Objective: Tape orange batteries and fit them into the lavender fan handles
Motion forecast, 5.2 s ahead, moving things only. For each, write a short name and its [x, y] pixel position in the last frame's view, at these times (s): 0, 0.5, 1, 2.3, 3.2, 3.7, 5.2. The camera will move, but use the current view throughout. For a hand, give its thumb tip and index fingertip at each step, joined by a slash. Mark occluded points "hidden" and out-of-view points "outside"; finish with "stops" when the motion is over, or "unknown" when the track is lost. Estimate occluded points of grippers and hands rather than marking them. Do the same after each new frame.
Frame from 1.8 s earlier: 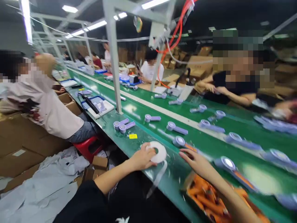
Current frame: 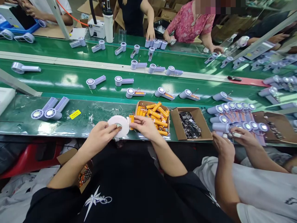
white tape roll: [118, 126] [104, 123] [104, 123] [104, 123] [104, 123] [104, 123] [121, 124]
lavender handheld fan: [123, 81] [123, 81] [125, 83] [115, 99] [120, 90] [139, 82] [139, 82]
lavender handheld fan: [95, 81] [95, 81] [95, 81] [95, 81] [113, 85] [74, 103] [70, 104]
orange battery: [132, 121] [160, 119] [170, 122] hidden hidden [145, 86] [145, 86]
left hand: [113, 132]/[120, 130] [110, 119]/[111, 116] [118, 90]/[119, 90] [118, 93]/[119, 96] [114, 90]/[113, 84] [76, 109]/[78, 102] [117, 131]/[123, 128]
right hand: [127, 127]/[126, 122] [159, 121]/[161, 112] [166, 131]/[168, 124] [118, 103]/[117, 99] [123, 93]/[123, 93] [133, 106]/[132, 103] [151, 116]/[152, 109]

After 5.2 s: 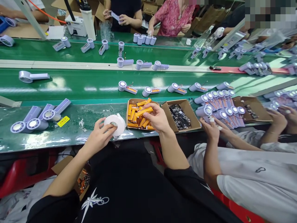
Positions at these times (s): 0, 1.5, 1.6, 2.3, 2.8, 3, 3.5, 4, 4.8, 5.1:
white tape roll: [114, 125] [101, 127] [101, 127] [101, 127] [101, 127] [100, 127] [101, 126] [98, 130] [109, 133] [109, 137]
lavender handheld fan: [56, 112] [81, 97] [93, 91] [99, 93] [117, 89] stops
orange battery: [147, 111] [143, 108] [133, 95] [104, 93] [123, 90] stops
orange battery: hidden hidden hidden hidden hidden hidden hidden [143, 121] [128, 122] [126, 126]
left hand: [111, 133]/[117, 129] [78, 101]/[81, 102] [89, 96]/[92, 97] [100, 90]/[101, 90] [102, 111]/[101, 105] [97, 135]/[99, 128] [101, 135]/[100, 131] [98, 139]/[97, 134] [106, 142]/[109, 138] [106, 146]/[109, 142]
right hand: [142, 114]/[143, 107] [141, 109]/[146, 101] [131, 99]/[134, 90] [105, 96]/[103, 93] [116, 110]/[113, 106] [123, 130]/[123, 130] [114, 137]/[116, 136] [136, 124]/[137, 123] [127, 127]/[123, 120] [128, 131]/[125, 130]

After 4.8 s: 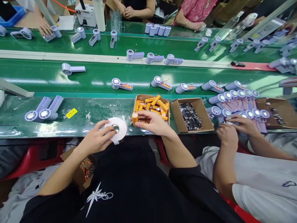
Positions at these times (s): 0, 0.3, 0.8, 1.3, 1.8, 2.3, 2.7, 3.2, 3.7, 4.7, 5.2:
white tape roll: [116, 129] [115, 133] [116, 131] [116, 124] [113, 118] [113, 118] [113, 118] [113, 118] [113, 118] [113, 118] [111, 116]
lavender handheld fan: [72, 69] [72, 69] [72, 69] [72, 69] [84, 65] [92, 73] [98, 78] [104, 83] [105, 84] [113, 85] [116, 81]
orange battery: [135, 119] [134, 123] [130, 124] [172, 94] [165, 112] [143, 109] [138, 102] [109, 80] [109, 86] [116, 87] [122, 84]
left hand: [112, 137]/[115, 133] [112, 141]/[115, 137] [106, 136]/[115, 135] [115, 135]/[119, 129] [85, 71]/[83, 72] unknown
right hand: [134, 123]/[131, 116] [136, 127]/[133, 126] [130, 130]/[123, 118] [166, 98]/[171, 90] [165, 111]/[167, 102] [145, 114]/[142, 100] [136, 104]/[135, 95] [110, 83]/[107, 78] [110, 88]/[109, 86] [117, 77]/[116, 80] [142, 133]/[140, 133]

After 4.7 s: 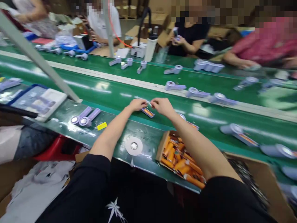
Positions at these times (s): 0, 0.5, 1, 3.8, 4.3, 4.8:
white tape roll: [134, 146] [134, 141] [138, 149] [137, 133] stops
lavender handheld fan: [146, 110] [184, 110] stops
lavender handheld fan: [89, 118] [89, 118] [89, 118] hidden hidden [147, 103]
orange battery: [148, 112] [190, 115] stops
orange battery: hidden hidden hidden [206, 169] [168, 110] [154, 99]
left hand: [147, 105]/[146, 106] [128, 149]/[132, 146] [133, 154]/[139, 155] unknown
right hand: [153, 103]/[151, 105] [172, 187]/[167, 182] [162, 175]/[161, 167] [186, 164]/[187, 148] [156, 115]/[155, 101] [151, 103]/[150, 95]

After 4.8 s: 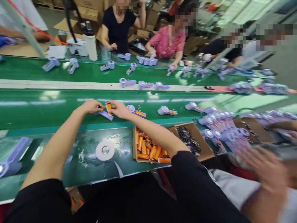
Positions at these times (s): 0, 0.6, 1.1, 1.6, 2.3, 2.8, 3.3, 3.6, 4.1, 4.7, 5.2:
white tape roll: [105, 150] [105, 150] [105, 150] [103, 149] [95, 162] [106, 165] [114, 172] [118, 193] [100, 151] stops
lavender handheld fan: [104, 113] [106, 114] [106, 113] [123, 122] stops
lavender handheld fan: [12, 161] [12, 161] [12, 161] [12, 161] [12, 161] [12, 161] [12, 161] [12, 161] [6, 160] [95, 112] [100, 115]
orange battery: [109, 108] [110, 114] [118, 117] [131, 122] stops
orange battery: hidden hidden hidden hidden hidden [153, 132] [130, 167] [134, 156] [155, 160] [137, 125] [103, 110]
left hand: [102, 110]/[102, 110] [106, 109]/[106, 109] [108, 108]/[104, 106] [104, 166]/[109, 160] [95, 172]/[98, 169] [103, 173]/[110, 171] [104, 176]/[115, 172] [122, 199]/[123, 191] [39, 156]/[31, 150] [91, 115]/[92, 113] [99, 110]/[100, 110]
right hand: [109, 112]/[105, 103] [111, 117]/[108, 109] [109, 120]/[108, 115] [125, 173]/[125, 158] [156, 130]/[157, 127] [148, 131]/[148, 128] [127, 167]/[119, 156] [141, 152]/[139, 142] [156, 158]/[156, 147] [139, 129]/[135, 117] [103, 114]/[101, 109]

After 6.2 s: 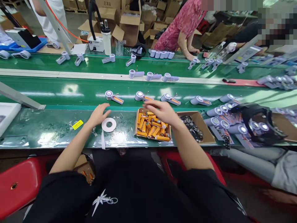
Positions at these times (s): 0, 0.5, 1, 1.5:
white tape roll: [109, 125] [109, 126] [107, 143] [111, 152]
left hand: [110, 113]/[109, 107] [110, 132]/[109, 128] [112, 155]/[107, 146] [112, 163]/[111, 159]
right hand: [146, 109]/[142, 106] [133, 149]/[132, 137] [120, 151]/[121, 150] [119, 156]/[119, 155]

